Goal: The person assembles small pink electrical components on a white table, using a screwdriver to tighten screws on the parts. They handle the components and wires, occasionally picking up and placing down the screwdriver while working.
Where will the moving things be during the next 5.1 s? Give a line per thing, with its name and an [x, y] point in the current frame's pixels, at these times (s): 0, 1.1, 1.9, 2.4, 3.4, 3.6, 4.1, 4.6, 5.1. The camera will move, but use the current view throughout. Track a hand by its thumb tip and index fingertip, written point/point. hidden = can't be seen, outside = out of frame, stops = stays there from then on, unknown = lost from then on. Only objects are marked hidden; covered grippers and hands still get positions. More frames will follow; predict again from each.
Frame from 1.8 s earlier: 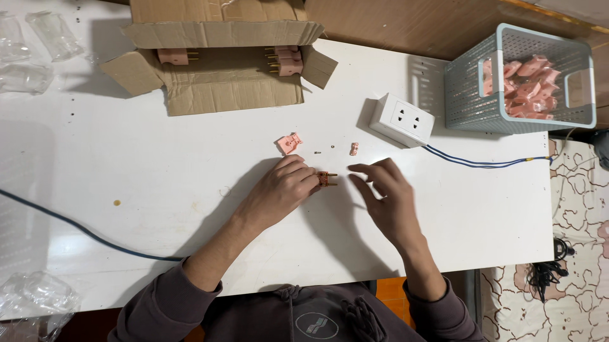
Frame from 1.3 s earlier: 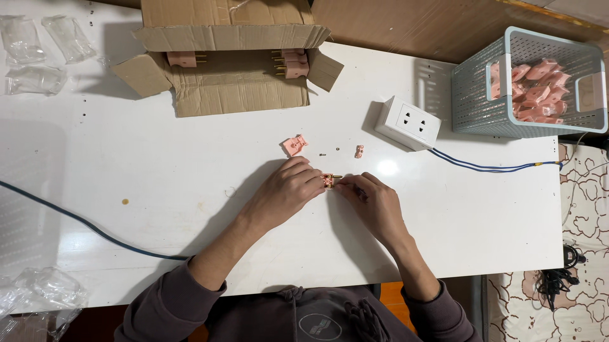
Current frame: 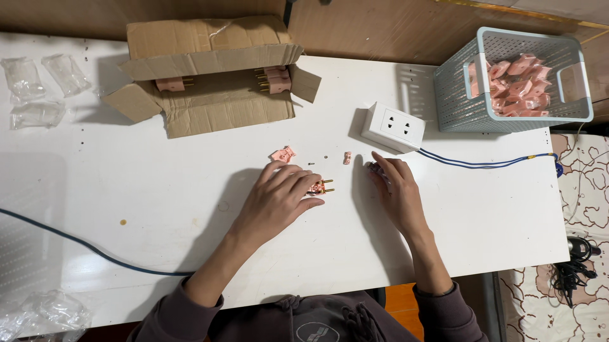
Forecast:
clear-handled screwdriver: [377, 170] [387, 181] stops
small pink cable clamp: [347, 158] [347, 158] [347, 158] [347, 158] [347, 158] [347, 158] [347, 158] [335, 168] hidden
left hand: [322, 201]/[319, 178] [337, 297]/[303, 309] [288, 148]/[271, 169] [311, 188]/[286, 196] [56, 19]/[115, 38] outside/[191, 28] [296, 167]/[296, 153] [299, 169]/[300, 152] [309, 191]/[311, 165]
right hand: [374, 173]/[375, 153] [380, 176]/[376, 162] [379, 179]/[373, 164] [361, 200]/[362, 199] [501, 67]/[464, 81] [487, 57]/[448, 87] [358, 177]/[364, 155] [340, 179]/[338, 163] [319, 193]/[316, 180]

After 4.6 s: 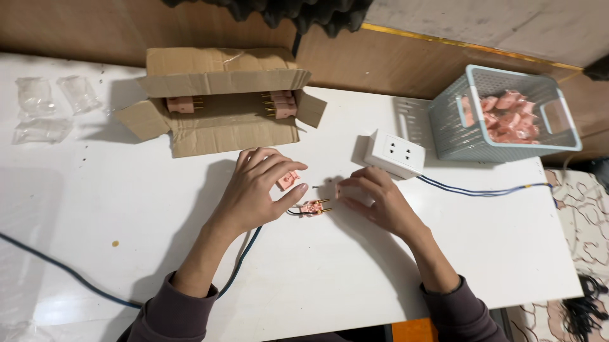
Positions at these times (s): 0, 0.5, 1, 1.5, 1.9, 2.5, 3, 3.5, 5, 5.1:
clear-handled screwdriver: [391, 203] [391, 203] [391, 203] [391, 203] [385, 206] [387, 166] [377, 172] [376, 174] [361, 186] [358, 185]
pink two-pin plug body with cable: [312, 207] [310, 205] [321, 214] [321, 214] [311, 213] [323, 190] [327, 192] stops
left hand: [303, 187]/[304, 170] [313, 211]/[315, 184] [349, 129]/[336, 133] [350, 147]/[350, 141] [311, 226]/[308, 201] [326, 207]/[322, 184] [332, 200]/[329, 185] [334, 204]/[328, 188] [333, 196]/[330, 186] [332, 197]/[329, 187]
right hand: [343, 201]/[340, 184] [321, 215]/[319, 201] [241, 274]/[223, 263] unknown

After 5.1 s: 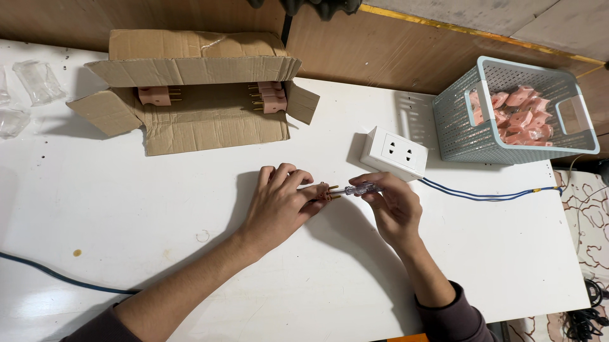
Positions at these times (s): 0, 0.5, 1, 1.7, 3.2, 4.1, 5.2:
clear-handled screwdriver: [354, 190] [344, 189] [350, 187] [382, 169] [346, 168] stops
pink two-pin plug body with cable: [323, 192] [323, 192] [321, 194] [325, 195] [328, 207] [326, 205] [310, 207]
pink plug cover: hidden hidden hidden hidden [286, 184] [354, 199] [327, 207]
left hand: [325, 202]/[322, 190] [325, 203]/[323, 191] [326, 202]/[322, 193] [330, 204]/[324, 179] [279, 184]/[285, 178] [311, 222]/[312, 181] [304, 210]/[307, 204]
right hand: [367, 196]/[376, 175] [362, 190]/[354, 177] [376, 188]/[361, 173] [390, 174]/[401, 169] [341, 210]/[340, 188] [343, 211]/[345, 194] [323, 214]/[320, 198]

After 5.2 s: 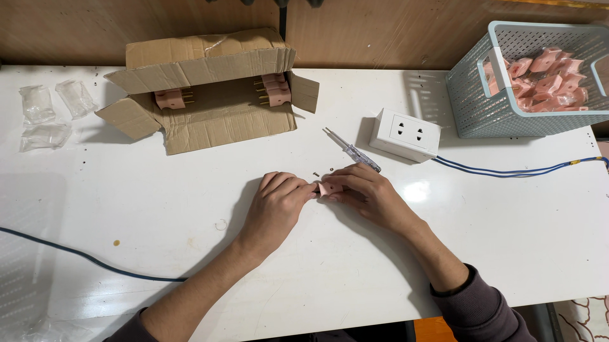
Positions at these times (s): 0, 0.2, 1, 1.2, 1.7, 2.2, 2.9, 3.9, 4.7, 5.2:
pink two-pin plug body with cable: [318, 191] [317, 191] [329, 197] [332, 200] [331, 198] [338, 205] [305, 178] [310, 182] [312, 181] [302, 173]
pink plug cover: [330, 188] [329, 188] [331, 193] [333, 196] [331, 195] [338, 203] [305, 178] [309, 181] [311, 180] [302, 173]
left hand: [312, 194]/[315, 189] [312, 194]/[316, 183] [323, 202]/[321, 185] [322, 200]/[324, 196] [322, 201]/[325, 192] [329, 206]/[328, 204] [298, 184]/[303, 173] [314, 190]/[315, 180] [314, 188]/[316, 181] [298, 175]/[300, 169]
right hand: [330, 197]/[326, 182] [329, 197]/[326, 182] [337, 206]/[332, 190] [336, 208]/[332, 190] [340, 204]/[339, 191] [341, 208]/[337, 198] [348, 170]/[342, 160] [320, 188]/[320, 185] [326, 190]/[319, 186] [341, 172]/[335, 159]

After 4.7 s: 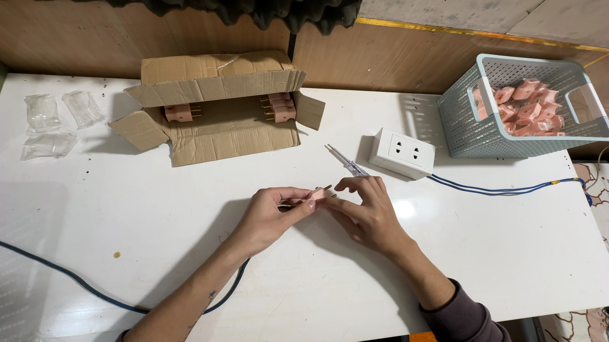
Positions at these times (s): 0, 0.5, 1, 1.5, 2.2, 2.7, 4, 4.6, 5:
clear-handled screwdriver: [350, 165] [350, 165] [358, 178] [338, 197] [345, 176] [334, 171] stops
pink two-pin plug body with cable: [318, 195] [308, 186] [298, 177] [299, 177] [301, 177] [317, 200] [303, 176] [313, 183] [316, 187]
pink plug cover: [317, 194] [308, 186] [298, 177] [299, 177] [301, 177] [317, 200] [303, 176] [313, 183] [316, 187]
left hand: [320, 201]/[321, 194] [304, 189]/[305, 182] [296, 184]/[295, 175] [298, 185]/[298, 177] [298, 183]/[299, 177] [314, 201]/[309, 181] [299, 186]/[301, 181] [310, 193]/[311, 190] [317, 200]/[317, 194]
right hand: [330, 203]/[324, 199] [344, 186]/[339, 174] [362, 181]/[359, 176] [348, 196]/[342, 194] [357, 181]/[351, 174] [329, 210]/[326, 189] [326, 186]/[326, 183] [334, 188]/[331, 184] [325, 196]/[324, 193]

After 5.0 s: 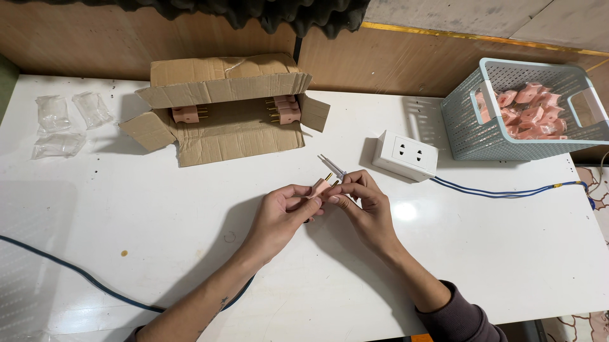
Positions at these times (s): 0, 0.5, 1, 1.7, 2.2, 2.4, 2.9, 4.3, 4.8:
clear-handled screwdriver: [338, 172] [338, 172] [338, 172] [355, 170] [343, 191] [346, 191] [345, 195] [337, 190] [333, 195]
pink two-pin plug body with cable: [321, 188] [321, 191] [327, 192] [290, 162] [297, 168] stops
pink plug cover: [321, 188] [321, 191] [327, 192] [290, 162] [297, 168] stops
left hand: [322, 200]/[322, 195] [321, 202]/[320, 197] [322, 203]/[327, 194] [289, 174]/[288, 166] [297, 178]/[293, 169] [300, 180]/[296, 170] [298, 182]/[294, 172] [293, 184]/[289, 173] [294, 185]/[291, 176]
right hand: [329, 196]/[328, 194] [325, 198]/[326, 193] [323, 199]/[339, 180] [352, 184]/[357, 175] [343, 197]/[344, 188] [345, 196]/[345, 188] [341, 200]/[342, 192] [337, 200]/[340, 189] [331, 207]/[341, 192]

